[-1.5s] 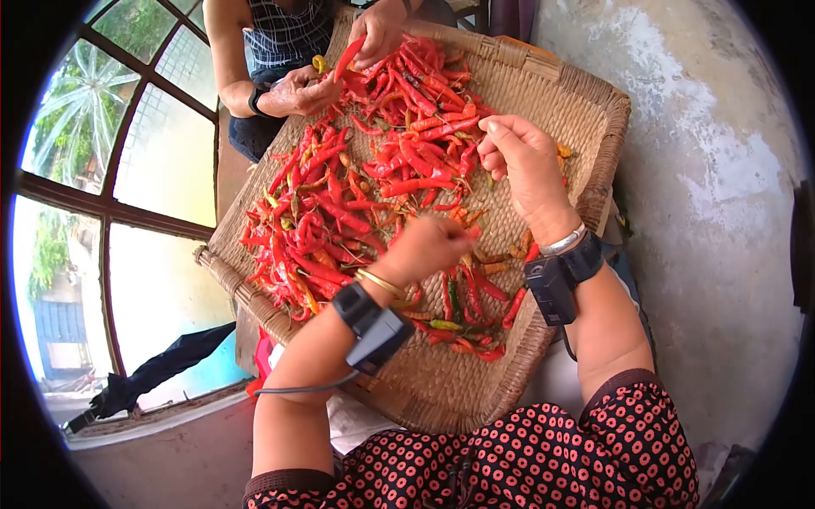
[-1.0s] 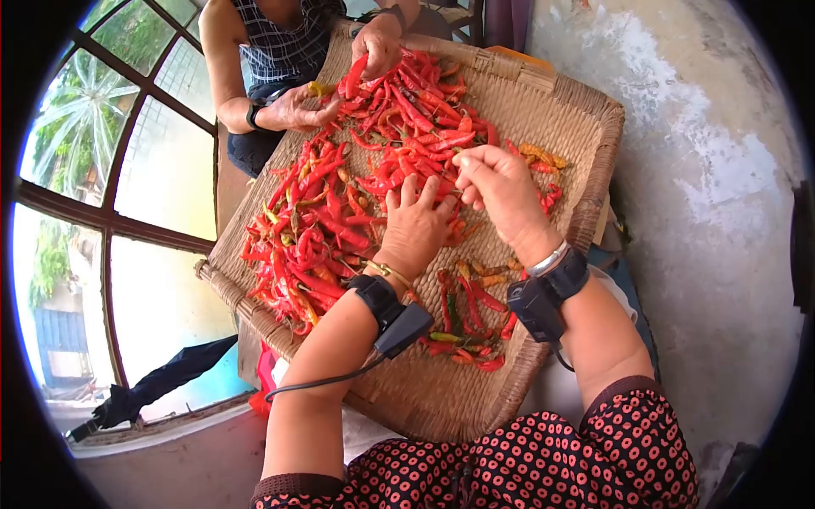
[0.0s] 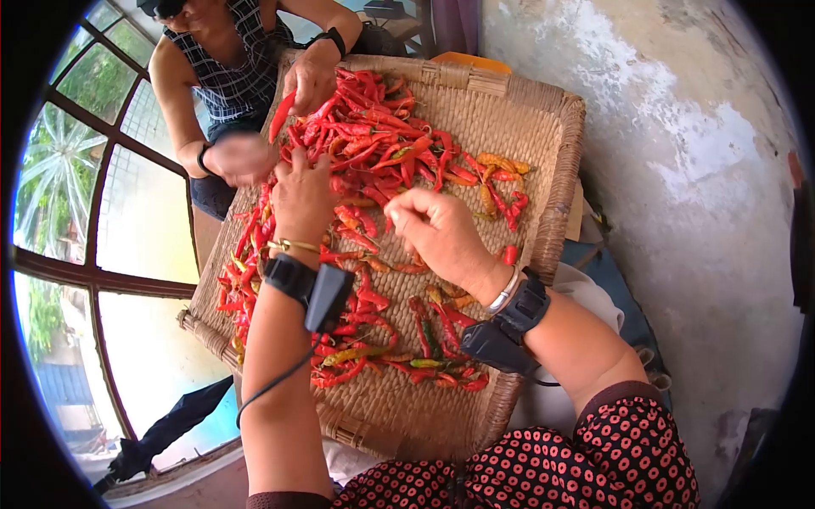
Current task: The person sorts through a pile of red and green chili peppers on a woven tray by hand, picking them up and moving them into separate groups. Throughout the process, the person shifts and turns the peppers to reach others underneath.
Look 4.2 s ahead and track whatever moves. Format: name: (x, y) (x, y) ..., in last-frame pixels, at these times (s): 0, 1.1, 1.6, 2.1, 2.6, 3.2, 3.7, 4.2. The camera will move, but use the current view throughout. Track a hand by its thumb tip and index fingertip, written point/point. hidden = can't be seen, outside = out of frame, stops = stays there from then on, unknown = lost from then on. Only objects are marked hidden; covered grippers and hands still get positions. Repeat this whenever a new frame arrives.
bunch of yellow-orange chilies: (502, 165) (502, 165) (428, 155) (354, 150) (350, 169) (329, 144) stops
left hand: (326, 180)/(322, 166) (383, 136)/(397, 146) (508, 184)/(502, 173) (360, 142)/(373, 149) (308, 152)/(338, 156) (487, 246)/(475, 236) (460, 203)/(454, 197) (492, 231)/(487, 236)
right hand: (392, 214)/(390, 219) (405, 208)/(402, 200) (464, 169)/(450, 160) (448, 169)/(438, 166) (433, 175)/(423, 175) (467, 146)/(453, 147) unknown

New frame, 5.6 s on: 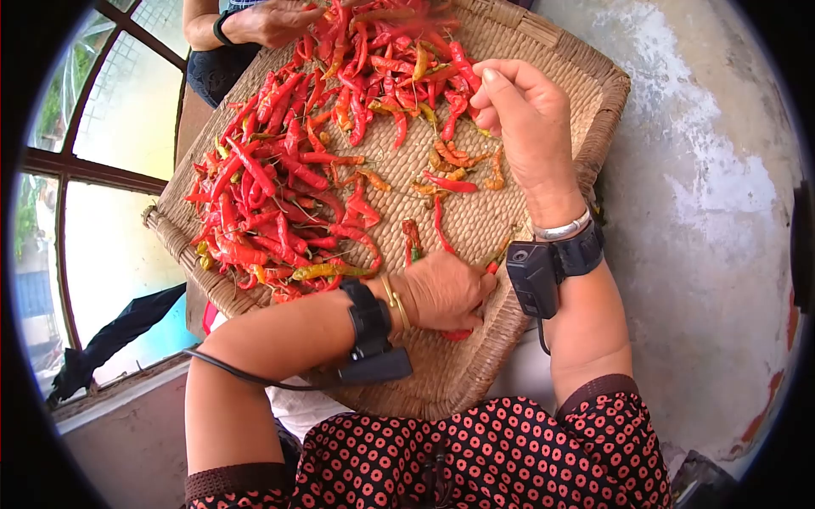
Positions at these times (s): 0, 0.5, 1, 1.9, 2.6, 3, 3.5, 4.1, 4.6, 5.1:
small yellow-green chili: (412, 300) (412, 300) (458, 205) (462, 205) hidden hidden hidden hidden hidden hidden
red chili: hidden hidden hidden hidden hidden (411, 190) (411, 190) (397, 176) (373, 179) (426, 191)
left hand: (472, 313)/(475, 283) (464, 240)/(456, 232) (423, 291)/(448, 251) (431, 157)/(425, 160) (451, 188)/(447, 193) (298, 175)/(283, 131) (357, 210)/(375, 185) (315, 228)/(297, 209) (325, 221)/(314, 206) (332, 196)/(330, 173)
right hand: (488, 73)/(474, 73) (487, 74)/(474, 73) (474, 80)/(464, 81) (462, 84)/(452, 86) unknown

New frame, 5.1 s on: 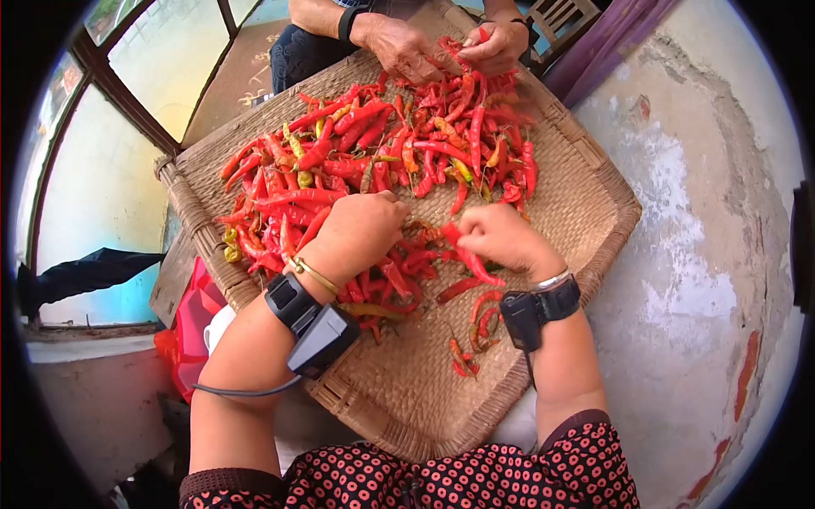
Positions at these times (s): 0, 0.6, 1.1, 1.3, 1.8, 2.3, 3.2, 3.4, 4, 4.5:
plump red chili: hidden hidden hidden hidden hidden (412, 215) (450, 183) (484, 213) hidden hidden
left hand: (398, 237)/(400, 215) (422, 231)/(418, 220) (392, 231)/(388, 205) (404, 237)/(404, 215) (426, 248)/(432, 226) (403, 237)/(404, 205) (443, 235)/(447, 217) (435, 273)/(447, 250) (403, 294)/(402, 281) (441, 241)/(446, 233)
right hand: (465, 231)/(467, 230) (435, 222)/(425, 212) (486, 188)/(481, 171) (428, 225)/(424, 205) (450, 214)/(441, 201) (434, 210)/(436, 186) (479, 187)/(469, 186) (466, 212)/(471, 224) (440, 223)/(433, 212) (522, 167)/(513, 161)

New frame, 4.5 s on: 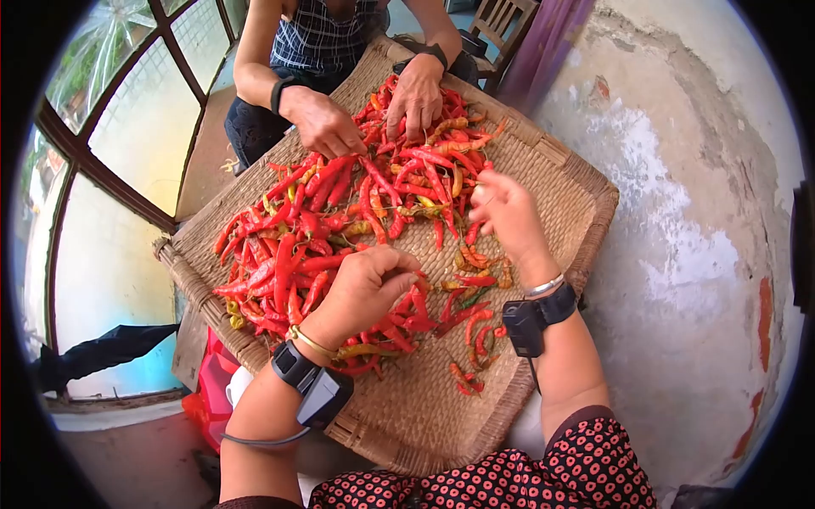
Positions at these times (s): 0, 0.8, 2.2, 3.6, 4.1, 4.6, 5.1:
slender red chili: hidden hidden hidden hidden hidden (426, 318) (435, 278)
left hand: (410, 280)/(414, 271) (378, 286)/(384, 266) (413, 287)/(411, 266) (406, 280)/(409, 272) (399, 317)/(388, 300) (396, 318)/(392, 307) (413, 294)/(411, 287)
right hand: (474, 192)/(467, 187) (435, 239)/(435, 226) (411, 298)/(396, 272) (417, 283)/(401, 269) (464, 221)/(462, 225) (434, 293)/(444, 288) (445, 242)/(438, 238)

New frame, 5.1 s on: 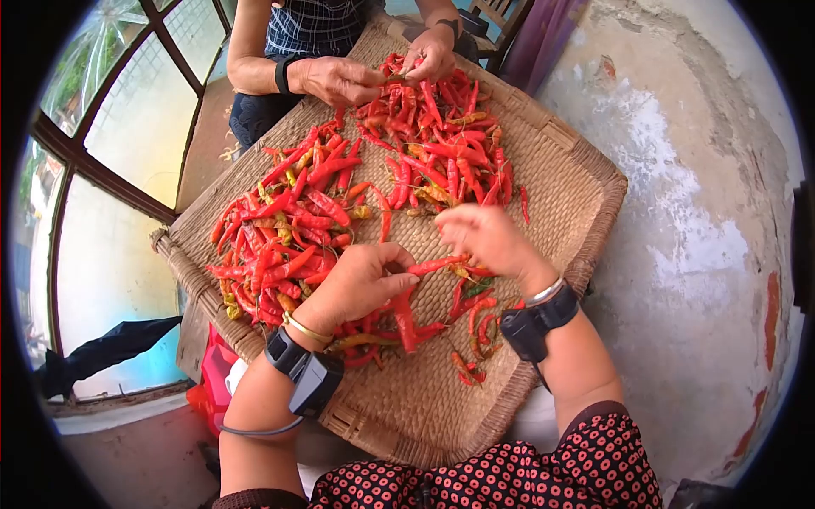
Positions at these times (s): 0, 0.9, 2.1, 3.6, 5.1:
slender red chili: (436, 265) (498, 186) hidden hidden hidden
left hand: (413, 281)/(410, 274) (387, 271)/(386, 247) (406, 314)/(408, 297) (401, 283)/(400, 245) (386, 287)/(377, 275)
right hand: (446, 226)/(439, 222) (484, 198)/(489, 181) (468, 208)/(463, 193) (441, 267)/(438, 255) (487, 186)/(480, 189)

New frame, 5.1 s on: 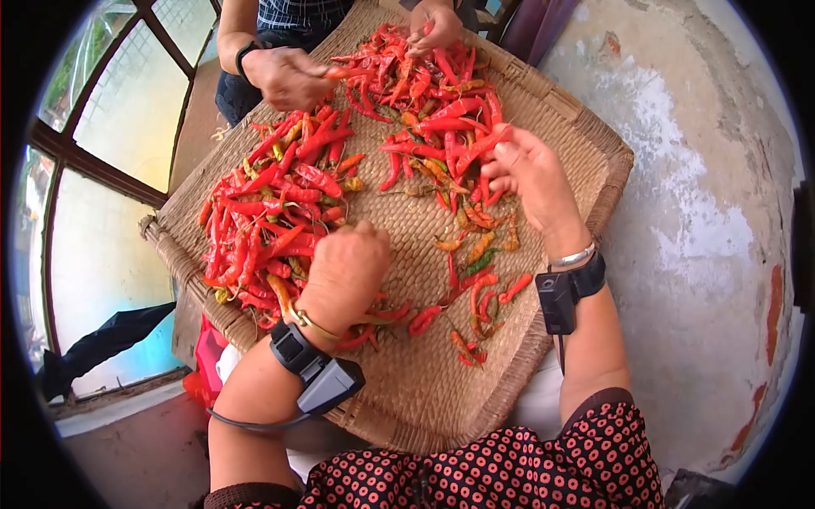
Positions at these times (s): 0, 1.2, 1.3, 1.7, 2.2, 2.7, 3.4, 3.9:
long red chili: (481, 149) (501, 173) stops
left hand: (381, 264)/(371, 252) (303, 219)/(282, 175) (311, 223)/(303, 183) (373, 229)/(383, 210) (370, 240)/(365, 204) (400, 261)/(405, 247) (352, 213)/(347, 183) (370, 227)/(364, 213)
right hand: (489, 154)/(481, 159) (453, 197)/(457, 164) (445, 206)/(445, 184) (427, 225)/(425, 206) (438, 222)/(432, 203) (429, 235)/(430, 211) (484, 200)/(484, 204) (427, 219)/(428, 200)

